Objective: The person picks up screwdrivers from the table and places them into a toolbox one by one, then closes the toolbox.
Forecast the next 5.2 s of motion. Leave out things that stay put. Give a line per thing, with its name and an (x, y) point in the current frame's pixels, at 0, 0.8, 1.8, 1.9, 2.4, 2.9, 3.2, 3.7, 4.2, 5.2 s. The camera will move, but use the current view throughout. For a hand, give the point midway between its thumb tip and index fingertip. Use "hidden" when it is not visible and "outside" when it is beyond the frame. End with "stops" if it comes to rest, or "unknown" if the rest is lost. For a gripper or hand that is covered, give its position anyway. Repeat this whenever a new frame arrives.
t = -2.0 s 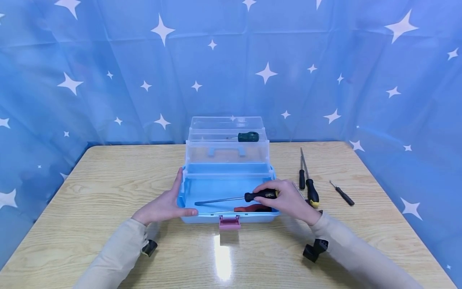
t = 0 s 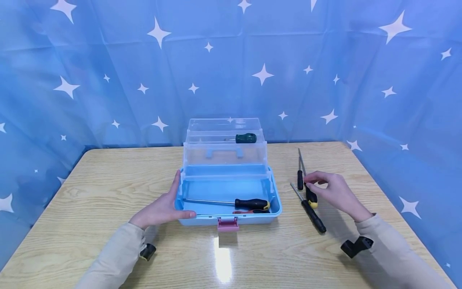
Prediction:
long screwdriver with black and yellow handle: (308, 184) (308, 184) (308, 182) (308, 182) (311, 180) (316, 180) (318, 179) (322, 178) (325, 173) (332, 165)
right hand: (311, 182) (317, 181) (314, 186) (314, 186) (318, 186) (325, 186) (329, 184) (330, 182) (335, 178) (344, 170)

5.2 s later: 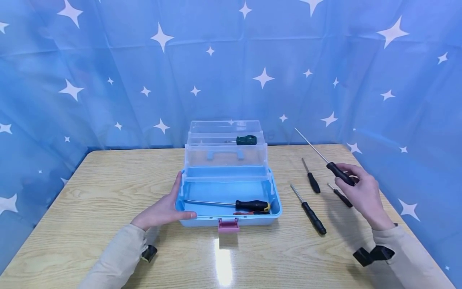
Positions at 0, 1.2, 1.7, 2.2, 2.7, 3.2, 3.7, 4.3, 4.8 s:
long screwdriver with black and yellow handle: (330, 165) (315, 166) (307, 169) (297, 173) (290, 175) (282, 179) (274, 183) (266, 187) (258, 190)
right hand: (344, 171) (330, 171) (323, 174) (313, 177) (306, 180) (297, 183) (290, 185) (280, 188) (273, 191)

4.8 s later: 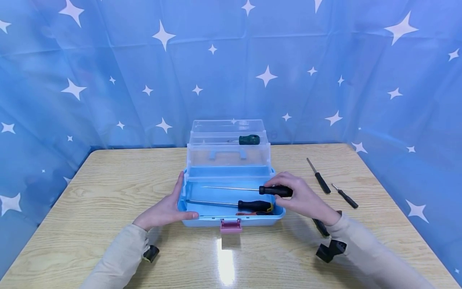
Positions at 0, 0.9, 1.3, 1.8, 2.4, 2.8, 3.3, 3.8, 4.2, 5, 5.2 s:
long screwdriver with black and yellow handle: (261, 190) (250, 193) (240, 205) stops
right hand: (276, 192) (264, 195) (264, 194) (280, 188) (294, 185) (303, 183) (311, 182) (317, 183) (319, 182) (324, 176) (324, 175)

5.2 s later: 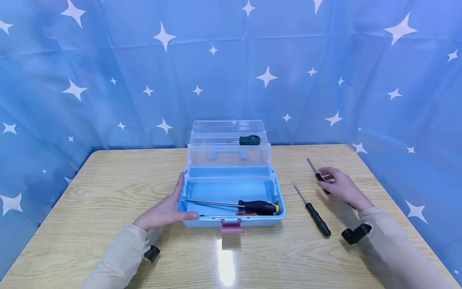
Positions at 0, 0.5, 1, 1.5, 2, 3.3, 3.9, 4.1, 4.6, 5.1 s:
small black screwdriver: (318, 175) (318, 175) (317, 175) (315, 176) (313, 176) (306, 172) (304, 171) (303, 170) (299, 170) (296, 168)
right hand: (324, 176) (326, 179) (325, 179) (324, 179) (322, 179) (317, 176) (315, 175) (315, 174) (311, 173) (307, 170)

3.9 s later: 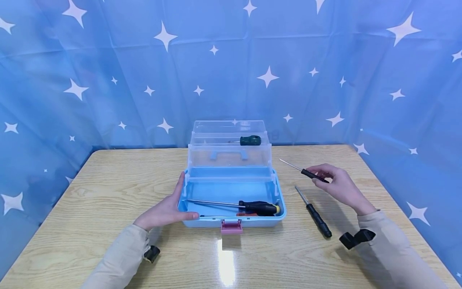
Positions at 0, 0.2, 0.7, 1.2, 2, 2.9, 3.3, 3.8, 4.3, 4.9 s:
small black screwdriver: (305, 172) (304, 171) (299, 171) (296, 168) (279, 165) (259, 161) (252, 164) (245, 167) (241, 177) (241, 177)
right hand: (316, 175) (316, 175) (312, 174) (308, 171) (292, 167) (272, 162) (265, 165) (257, 166) (255, 167) (270, 169)

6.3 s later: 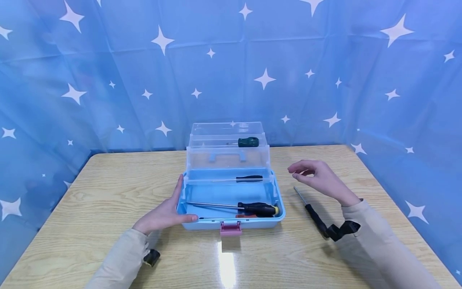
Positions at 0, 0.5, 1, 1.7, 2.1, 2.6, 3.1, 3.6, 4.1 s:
right hand: (297, 173) (306, 176) (314, 178) (322, 180) (328, 182) (334, 185) (338, 189) (345, 190) (347, 195)

